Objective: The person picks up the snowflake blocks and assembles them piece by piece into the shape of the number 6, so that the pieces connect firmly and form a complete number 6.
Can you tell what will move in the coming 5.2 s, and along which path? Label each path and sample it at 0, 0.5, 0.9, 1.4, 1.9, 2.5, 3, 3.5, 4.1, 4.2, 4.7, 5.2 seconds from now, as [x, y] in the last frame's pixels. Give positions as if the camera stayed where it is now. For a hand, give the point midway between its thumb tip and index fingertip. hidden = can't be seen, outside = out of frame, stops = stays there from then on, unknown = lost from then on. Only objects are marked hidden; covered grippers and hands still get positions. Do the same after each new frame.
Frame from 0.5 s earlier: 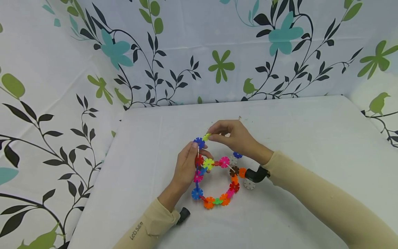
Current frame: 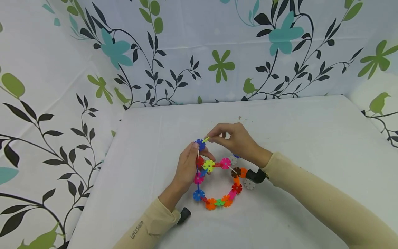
blue snowflake block: [237, 156] [237, 156] [237, 156] [237, 156] [237, 156] [238, 153] [236, 153] [221, 135] [212, 134] stops
right hand: [205, 140] [205, 141] [206, 137] [227, 114] [237, 123] [233, 153] [233, 151] [219, 133] [211, 132] stops

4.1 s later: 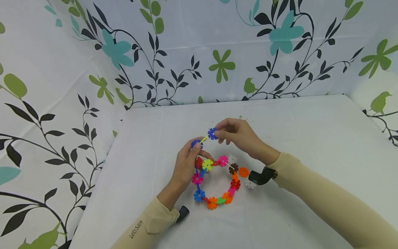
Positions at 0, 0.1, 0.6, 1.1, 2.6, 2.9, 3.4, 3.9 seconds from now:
yellow snowflake block: [204, 139] [204, 139] [204, 140] [204, 140] [206, 143] [201, 143] [199, 143] [196, 145]
blue snowflake block: [213, 133] [212, 134] [213, 135] [213, 135] [212, 138] [207, 138] [205, 138] [200, 139]
left hand: [201, 140] [200, 140] [202, 141] [203, 143] [203, 142] [199, 144] [195, 140] [192, 140]
right hand: [212, 132] [212, 132] [212, 133] [211, 132] [216, 126] [230, 117] [242, 114] [240, 121]

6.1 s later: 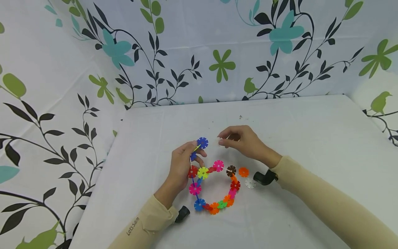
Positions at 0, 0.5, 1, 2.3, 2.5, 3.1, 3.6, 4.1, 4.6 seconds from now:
multicolored snowflake block assembly: [203, 173] [204, 173] [206, 174] [211, 176] [210, 176] stops
white snowflake block: [223, 139] [212, 143] [211, 141] [213, 145] [213, 145] [211, 145] [207, 145] [203, 143] [204, 143]
right hand: [216, 141] [212, 143] [211, 143] [212, 145] [216, 140] [230, 133] [231, 134] [239, 144] [239, 163]

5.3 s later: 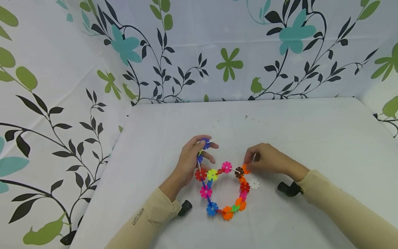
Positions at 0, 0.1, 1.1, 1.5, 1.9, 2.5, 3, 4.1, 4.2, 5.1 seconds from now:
multicolored snowflake block assembly: [213, 175] [214, 175] [214, 176] [214, 177] [214, 177] [216, 178] [217, 180] stops
yellow snowflake block: [201, 152] [202, 152] [203, 153] [203, 154] [203, 155] [204, 156] [206, 158] [200, 163] [200, 163] hidden
blue snowflake block: [205, 144] [207, 143] [207, 145] [207, 145] [206, 145] [206, 148] [208, 150] [202, 152] [202, 152] [204, 158]
white snowflake block: [211, 141] [213, 141] [215, 142] [216, 143] [215, 143] [214, 146] [214, 149] [208, 152] [208, 151] [209, 156]
orange snowflake block: [246, 168] [241, 155] [225, 139] [224, 141] [223, 141] [221, 143] [221, 146] [214, 150] [214, 150] [215, 154]
left hand: [205, 139] [207, 139] [209, 141] [210, 142] [211, 142] [212, 144] [213, 146] [202, 153] [203, 154] [194, 165]
right hand: [242, 164] [239, 153] [224, 138] [223, 139] [222, 141] [220, 143] [220, 145] [249, 179] [249, 181] [252, 181]

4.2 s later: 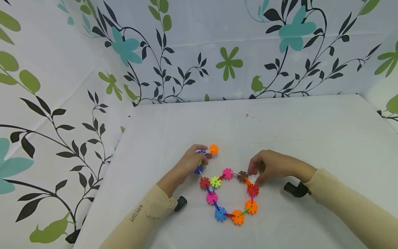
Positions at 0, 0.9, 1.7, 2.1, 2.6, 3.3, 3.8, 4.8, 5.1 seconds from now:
orange snowflake block: [214, 149] [215, 153] [216, 153] [221, 151] stops
white snowflake block: [254, 180] [254, 179] [257, 173] [255, 172] [251, 166] [244, 153] [238, 145] [228, 150] [228, 150]
left hand: [203, 153] [194, 164] [209, 188] [206, 182] [202, 177] [205, 145] [216, 152] stops
right hand: [249, 180] [252, 180] [253, 172] [253, 170] [252, 165] [243, 154] [236, 146] [230, 151] [229, 151]

